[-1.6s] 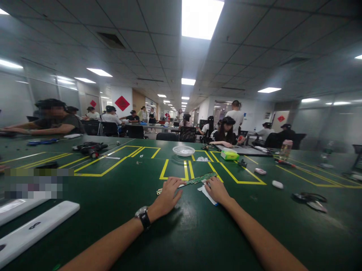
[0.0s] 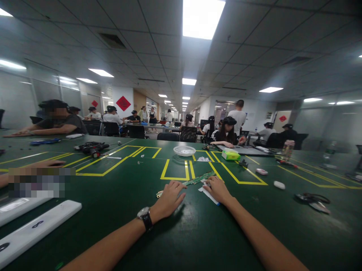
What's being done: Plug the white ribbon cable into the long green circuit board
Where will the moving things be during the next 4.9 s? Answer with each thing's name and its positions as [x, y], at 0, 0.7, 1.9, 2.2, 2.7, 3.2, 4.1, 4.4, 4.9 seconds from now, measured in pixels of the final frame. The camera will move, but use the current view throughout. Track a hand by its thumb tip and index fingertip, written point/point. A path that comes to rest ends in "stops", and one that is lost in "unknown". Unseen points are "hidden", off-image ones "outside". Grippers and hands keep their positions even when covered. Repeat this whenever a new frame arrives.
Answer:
long green circuit board: [189, 183] [187, 184] [186, 184] [185, 190] [182, 193] [178, 201] [172, 200] [173, 199] [179, 206]
white ribbon cable: [207, 193] [207, 193] [207, 194] [209, 195] [198, 198] [193, 206] [191, 208] [200, 214] [197, 214]
left hand: [186, 194]/[188, 189] [183, 191]/[182, 185] [183, 198]/[183, 189] [183, 192]/[183, 188] [185, 197]/[186, 192] [181, 190]/[182, 183] [179, 194]/[181, 178] [183, 192]/[182, 174] [187, 191]/[188, 184]
right hand: [204, 185]/[206, 184] [206, 184]/[206, 183] [204, 186]/[205, 184] [205, 184]/[208, 186] [197, 193]/[196, 188] [192, 205]/[187, 196] [189, 206]/[186, 196] [191, 205]/[190, 194] [190, 205]/[188, 197]

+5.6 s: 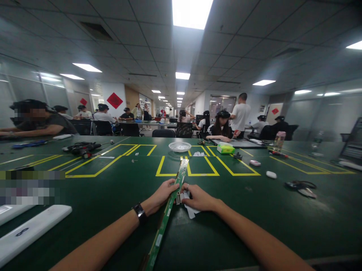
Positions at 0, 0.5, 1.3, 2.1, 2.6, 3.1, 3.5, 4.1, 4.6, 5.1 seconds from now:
long green circuit board: [170, 203] [166, 205] [162, 207] [161, 212] [161, 213] [164, 215] [166, 216] [173, 210] [182, 191] [181, 192]
white ribbon cable: [191, 210] [191, 210] [191, 213] [190, 212] [190, 210] [196, 209] [197, 210] [199, 203] [206, 192] [200, 189]
left hand: [181, 184]/[181, 184] [180, 181]/[179, 189] [179, 180]/[179, 184] [179, 180]/[179, 184] [179, 180]/[180, 184] [182, 186]/[184, 188] [182, 188]/[185, 189] [179, 183]/[179, 194] [176, 182]/[178, 181] [177, 183]/[179, 182]
right hand: [184, 202]/[181, 194] [184, 202]/[180, 196] [182, 190]/[184, 192] [182, 189]/[182, 192] [182, 188]/[182, 191] [184, 189]/[186, 193] [184, 189]/[187, 195] [187, 185]/[190, 191] [203, 179]/[205, 179] [199, 180]/[201, 178]

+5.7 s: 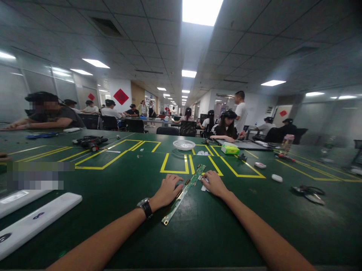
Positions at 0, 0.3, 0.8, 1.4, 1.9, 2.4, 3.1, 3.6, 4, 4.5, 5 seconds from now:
long green circuit board: [184, 192] [184, 192] [185, 188] [185, 189] [185, 190] [184, 195] [179, 200] [180, 206] [178, 206] [176, 206] [166, 203]
white ribbon cable: [204, 188] [204, 188] [204, 186] [204, 187] [204, 187] [204, 189] [202, 192] [198, 199] [197, 197] [195, 200] [194, 201]
left hand: [183, 184]/[185, 182] [183, 184]/[185, 181] [183, 183]/[184, 182] [183, 184]/[185, 182] [183, 185]/[185, 183] [183, 185]/[185, 182] [185, 190]/[189, 183] [186, 189]/[188, 189] [182, 187]/[183, 181] [184, 188]/[185, 181] [179, 188]/[183, 173]
right hand: [202, 179]/[203, 178] [203, 178]/[204, 178] [204, 177]/[206, 177] [204, 178]/[205, 178] [205, 178]/[205, 177] [203, 178]/[202, 179] [199, 182]/[196, 183] [193, 189]/[190, 188] [193, 187]/[191, 185] [191, 189]/[189, 185] [189, 192]/[187, 186]

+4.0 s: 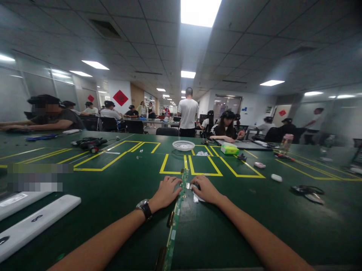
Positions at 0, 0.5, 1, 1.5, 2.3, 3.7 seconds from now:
long green circuit board: [178, 207] [176, 208] [165, 204] [165, 206] [165, 206] [169, 209]
white ribbon cable: [196, 198] [195, 200] [194, 202] [197, 209] [194, 207] [199, 206]
left hand: [182, 188]/[183, 181] [183, 188]/[185, 182] [179, 189]/[182, 174] [180, 180]/[181, 171] [182, 180]/[183, 171] [184, 183]/[187, 176]

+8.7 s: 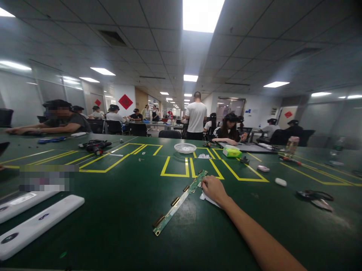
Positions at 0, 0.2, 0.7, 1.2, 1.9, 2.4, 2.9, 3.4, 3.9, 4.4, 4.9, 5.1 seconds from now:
long green circuit board: [183, 198] [184, 192] [184, 193] [178, 198] [172, 194] [169, 197] [171, 210] [171, 211] [172, 211] [171, 216] [177, 205] [183, 197]
white ribbon cable: [206, 198] [206, 195] [202, 194] [200, 193] [205, 196] [202, 207] [192, 218] [194, 216] [194, 215] [199, 215] [201, 210] [207, 197]
right hand: [203, 183]/[203, 186] [203, 183]/[204, 185] [202, 184]/[199, 184] [200, 185]/[197, 185] [203, 185]/[204, 182] [190, 187]/[191, 191] [184, 190]/[186, 197] [184, 189]/[186, 197] [184, 189]/[186, 197] [183, 191]/[187, 200] [187, 187]/[188, 195] [200, 178]/[201, 184]

